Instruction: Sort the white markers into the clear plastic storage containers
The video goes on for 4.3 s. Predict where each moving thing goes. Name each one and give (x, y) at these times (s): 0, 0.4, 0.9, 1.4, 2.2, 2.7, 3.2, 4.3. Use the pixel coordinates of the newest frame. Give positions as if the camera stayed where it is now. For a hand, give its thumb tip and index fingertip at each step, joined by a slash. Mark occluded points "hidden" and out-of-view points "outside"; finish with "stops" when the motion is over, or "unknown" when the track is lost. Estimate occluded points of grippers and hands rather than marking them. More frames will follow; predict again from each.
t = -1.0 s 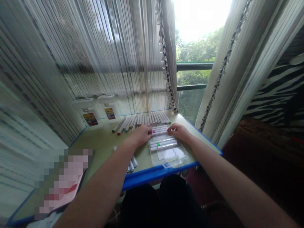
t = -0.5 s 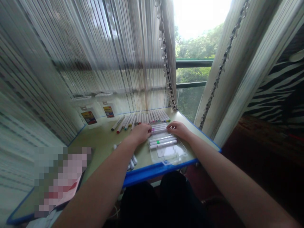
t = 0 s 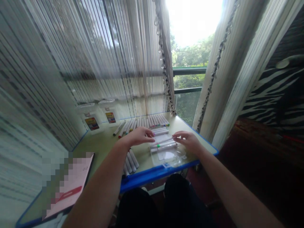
left hand: (155, 142)/(153, 140) (156, 155)/(157, 153) (157, 156)/(157, 153) (133, 146)/(133, 143) (146, 132)/(145, 131) (153, 134)/(153, 135) (152, 137)/(152, 136) (152, 138)/(152, 138)
right hand: (174, 138)/(172, 137) (176, 148)/(174, 148) (176, 148)/(174, 149) (151, 158)/(148, 157) (160, 137)/(159, 137) (168, 132)/(167, 132) (167, 134)/(165, 134) (167, 133)/(165, 134)

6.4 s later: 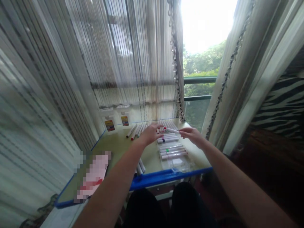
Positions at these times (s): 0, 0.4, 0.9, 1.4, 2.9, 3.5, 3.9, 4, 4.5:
white marker with red cap: (170, 129) (170, 136) (170, 140) stops
white marker with green cap: (142, 165) (142, 165) (142, 165) (142, 165) (139, 159) (148, 148) (169, 139) (172, 140) (172, 142)
left hand: (163, 137)/(164, 130) (163, 139)/(164, 138) (165, 142)/(165, 142) (164, 143)/(163, 143) (140, 153)/(137, 151) (145, 142)/(146, 140) (160, 142)/(160, 139) (163, 143)/(163, 141) (163, 144)/(162, 142)
right hand: (179, 133)/(178, 133) (178, 136)/(177, 137) (178, 139)/(176, 140) (178, 139)/(177, 140) (143, 169)/(143, 165) (153, 156)/(152, 154) (179, 139)/(176, 138) (181, 139)/(179, 139) (182, 141)/(178, 140)

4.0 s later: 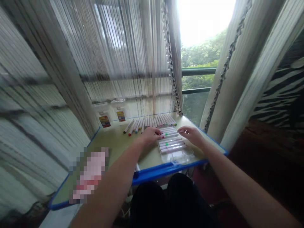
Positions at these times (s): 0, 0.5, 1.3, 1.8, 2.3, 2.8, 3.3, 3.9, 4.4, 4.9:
white marker with green cap: (170, 134) (170, 136) (170, 137) (171, 138) stops
white marker with blue cap: (138, 167) (138, 167) (138, 167) (138, 167) (138, 167) (135, 160) (143, 156) (180, 147) (179, 148) (179, 149)
left hand: (162, 138)/(161, 136) (161, 138)/(161, 137) (159, 139)/(162, 140) (159, 139)/(162, 139) (155, 135)/(160, 135) (134, 144)/(136, 141) (137, 149)/(143, 145) (172, 150)/(172, 146) (169, 152)/(169, 151) (167, 152)/(167, 152)
right hand: (180, 132)/(177, 132) (180, 134)/(176, 134) (180, 136)/(177, 137) (179, 136)/(177, 137) (181, 134)/(178, 134) (136, 174)/(134, 169) (150, 157)/(146, 155) (191, 147)/(188, 146) (190, 147)/(185, 146) (190, 147)/(185, 147)

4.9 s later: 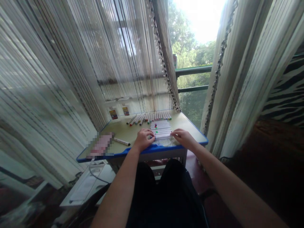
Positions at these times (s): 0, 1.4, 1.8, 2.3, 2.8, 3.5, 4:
white marker with black cap: (122, 141) (122, 141) (122, 147) (129, 140) (164, 131) (163, 138) (164, 138)
left hand: (154, 138)/(155, 138) (130, 134)/(136, 127) (115, 143)/(123, 135) (125, 144)/(129, 140) (154, 134)/(154, 132) (154, 138)/(154, 138) (153, 139)/(155, 139)
right hand: (174, 135)/(170, 135) (161, 141)/(157, 138) (128, 147)/(125, 144) (136, 138)/(134, 138) (174, 130)/(173, 127) (173, 136)/(171, 137) (173, 137)/(171, 138)

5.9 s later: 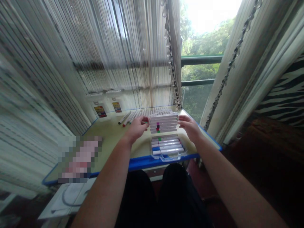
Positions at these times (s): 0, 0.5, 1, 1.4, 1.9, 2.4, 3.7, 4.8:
clear plastic marker case: (166, 136) (167, 139) (167, 144) (168, 143) (170, 144) (169, 144) (168, 145) (168, 146)
left hand: (151, 124)/(150, 122) (151, 134)/(151, 130) (147, 148)/(154, 147) (153, 149)/(159, 146) (162, 148)/(164, 142) (162, 149)/(163, 142) (162, 153)/(164, 147) (160, 159)/(161, 145)
right hand: (179, 122)/(177, 119) (183, 131)/(181, 127) (186, 141)/(179, 142) (189, 146)/(178, 142) (183, 157)/(178, 141) (183, 151)/(177, 141) (182, 151)/(177, 142) (179, 151)/(176, 138)

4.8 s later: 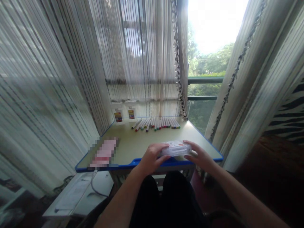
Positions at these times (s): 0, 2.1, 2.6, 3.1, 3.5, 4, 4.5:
clear plastic marker case: (176, 149) (175, 109) (181, 114) (180, 115) (179, 117) (180, 121) (182, 126)
bunch of white markers: (173, 123) (173, 123) (172, 125) (171, 129) (171, 131) (170, 132) (169, 130)
right hand: (185, 154)/(183, 143) (181, 109)/(179, 108) (187, 113)/(185, 113) (186, 113)/(184, 114) (185, 114)/(184, 116) unknown

